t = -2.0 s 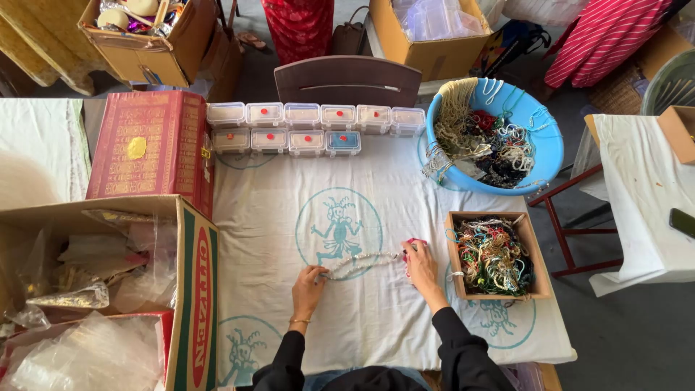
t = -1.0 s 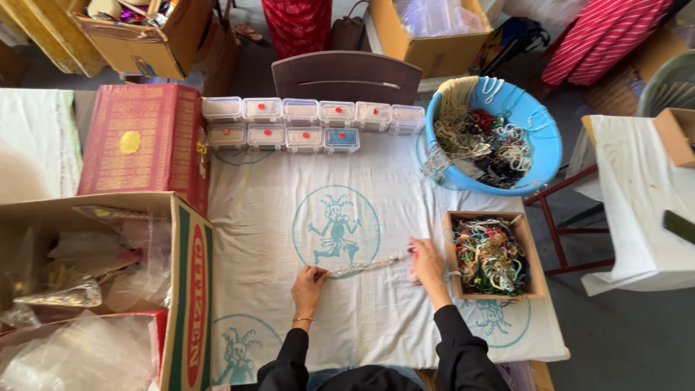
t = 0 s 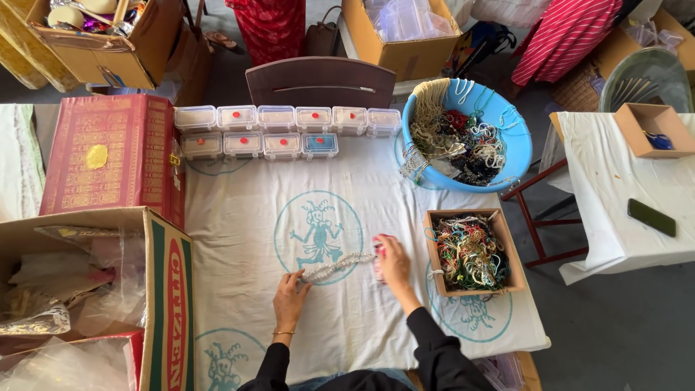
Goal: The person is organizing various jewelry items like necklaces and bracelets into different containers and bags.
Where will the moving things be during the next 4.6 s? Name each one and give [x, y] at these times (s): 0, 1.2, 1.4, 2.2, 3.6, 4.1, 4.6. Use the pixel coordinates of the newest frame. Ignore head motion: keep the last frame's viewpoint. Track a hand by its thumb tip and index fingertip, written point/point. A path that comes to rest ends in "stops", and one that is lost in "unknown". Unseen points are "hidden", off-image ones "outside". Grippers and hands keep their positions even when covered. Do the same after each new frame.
red and white patterned cloth: [380, 258] [393, 284] [391, 275] [332, 278] [384, 258] [356, 262] [390, 220]
right hand: [380, 249]/[378, 237] [385, 264]/[384, 255] [388, 257]/[388, 249] [330, 282]/[318, 269] [385, 254]/[382, 242] [362, 260]/[353, 251] [381, 234]/[384, 214]

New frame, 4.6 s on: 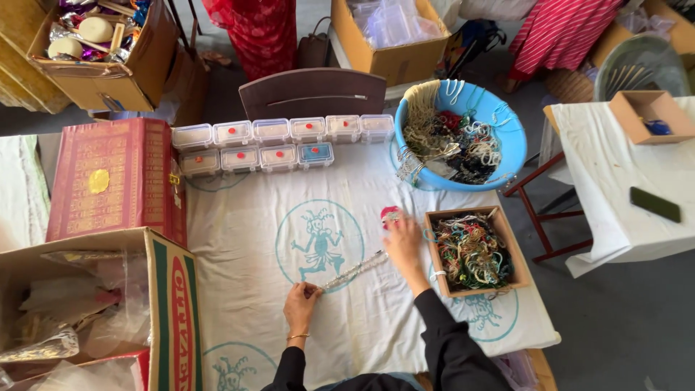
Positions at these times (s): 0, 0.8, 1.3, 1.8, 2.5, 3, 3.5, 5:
silver beaded necklace: [355, 272] [338, 264] [329, 260] [320, 270] [332, 273] [335, 281] [300, 275] [312, 279]
left hand: [321, 290]/[315, 290] [333, 263]/[342, 264] [319, 257]/[331, 254] [307, 260]/[310, 251] [331, 272]/[336, 270] [332, 271]/[338, 281] [280, 262]/[291, 253] [293, 259]/[307, 258]
right hand: [383, 237]/[386, 217] [339, 251]/[337, 248] [342, 255]/[343, 251] [325, 277]/[329, 270] [334, 271]/[336, 265] [334, 274]/[342, 271] [327, 273]/[330, 275] [326, 283]/[324, 281]

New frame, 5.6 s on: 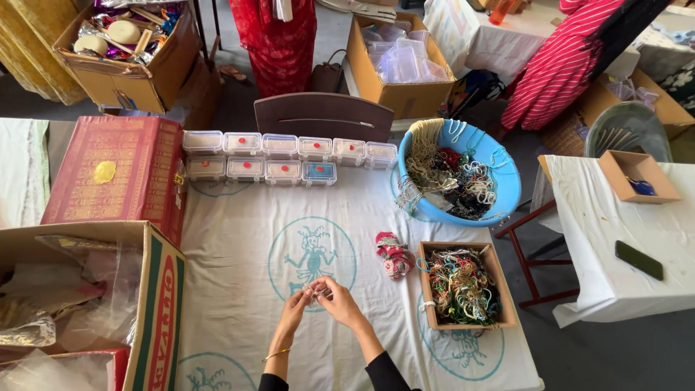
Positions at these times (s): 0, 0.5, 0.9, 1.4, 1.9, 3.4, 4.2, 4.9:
left hand: [309, 288]/[316, 288] [324, 299]/[325, 297] [322, 290]/[325, 295] [329, 305]/[325, 300] [327, 304]/[326, 311] [328, 307]/[325, 306] [310, 291]/[325, 281] [330, 291]/[333, 295]
right hand: [318, 294]/[313, 284] [324, 291]/[327, 283] [324, 278]/[307, 287] [323, 284]/[312, 286] [323, 288]/[319, 294] [320, 293]/[316, 298] [308, 293]/[310, 298] [330, 292]/[316, 293]

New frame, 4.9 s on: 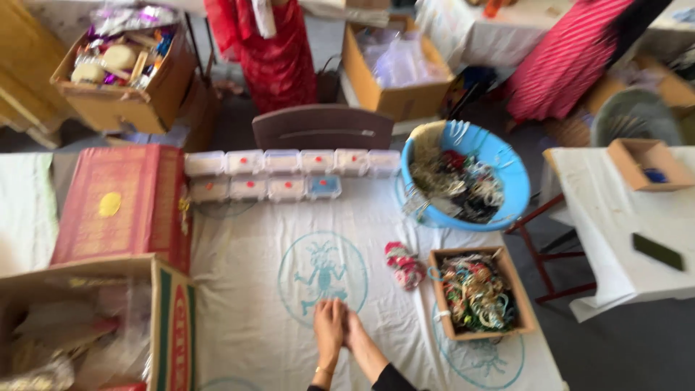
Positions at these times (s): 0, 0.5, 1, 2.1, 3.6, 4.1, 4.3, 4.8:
left hand: [336, 302]/[339, 306] [301, 290]/[309, 290] [313, 294]/[316, 291] [341, 312]/[331, 290] [317, 381]/[313, 361] outside outside [28, 344]/[30, 341]
right hand: [336, 301]/[322, 303] [340, 291]/[342, 277] [358, 298]/[360, 282] [344, 302]/[341, 288] [328, 306]/[343, 276] [330, 312]/[349, 278] [331, 311]/[354, 275] [339, 306]/[366, 272]

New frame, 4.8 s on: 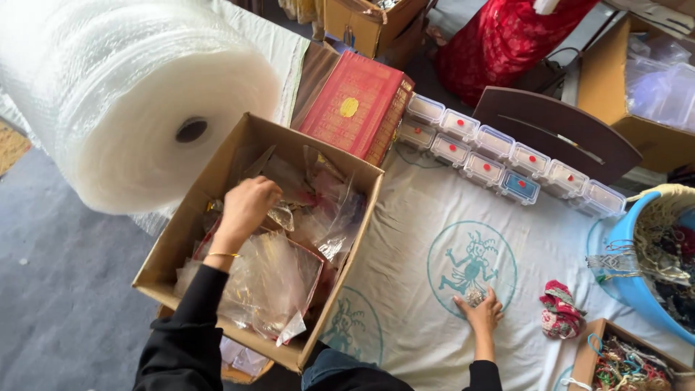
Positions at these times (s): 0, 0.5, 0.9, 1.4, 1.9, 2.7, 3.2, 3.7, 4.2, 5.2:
small clear plastic bag: hidden hidden hidden hidden [306, 201] [470, 297] [477, 303] [471, 306] [475, 297] [469, 290]
left hand: [279, 195]/[279, 194] [307, 223]/[306, 215] [296, 190]/[294, 179] [301, 215]/[298, 217] [299, 211]/[288, 195] [465, 287]/[456, 273] [482, 326]/[488, 285] [476, 332]/[483, 288] [480, 304]/[471, 299] [474, 308]/[471, 293]
right hand: [453, 298]/[492, 285] [444, 304]/[484, 289] [447, 305]/[487, 290] [449, 299]/[481, 287] [438, 298]/[467, 281] [493, 299]/[481, 298] [476, 298]/[469, 296] [473, 302]/[467, 300] [474, 303]/[473, 302] [470, 294]/[464, 292]

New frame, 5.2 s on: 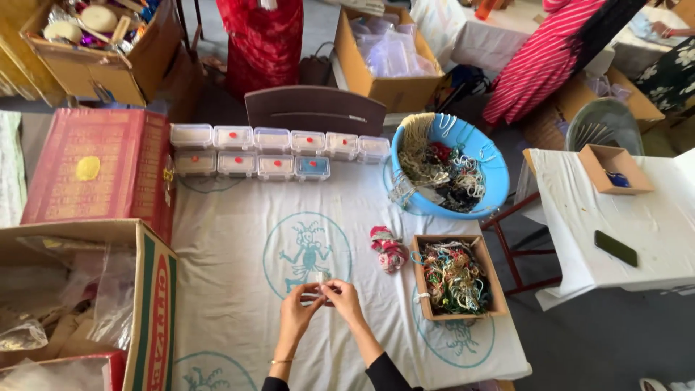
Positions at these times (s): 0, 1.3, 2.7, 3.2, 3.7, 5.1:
silver beaded necklace: hidden hidden [343, 291] [334, 285] [324, 279] [344, 278]
small clear plastic bag: [319, 281] [324, 289] [335, 284] [335, 281] [308, 276] [324, 280]
left hand: [325, 296]/[318, 284] [325, 287]/[320, 284] [347, 311]/[327, 262] [345, 303]/[331, 266] [321, 288]/[297, 259] [331, 303]/[311, 267]
right hand: [324, 283]/[321, 285] [332, 283]/[338, 280] [343, 286]/[347, 283] [342, 286]/[349, 284] [340, 280]/[341, 270] [342, 275]/[343, 268]

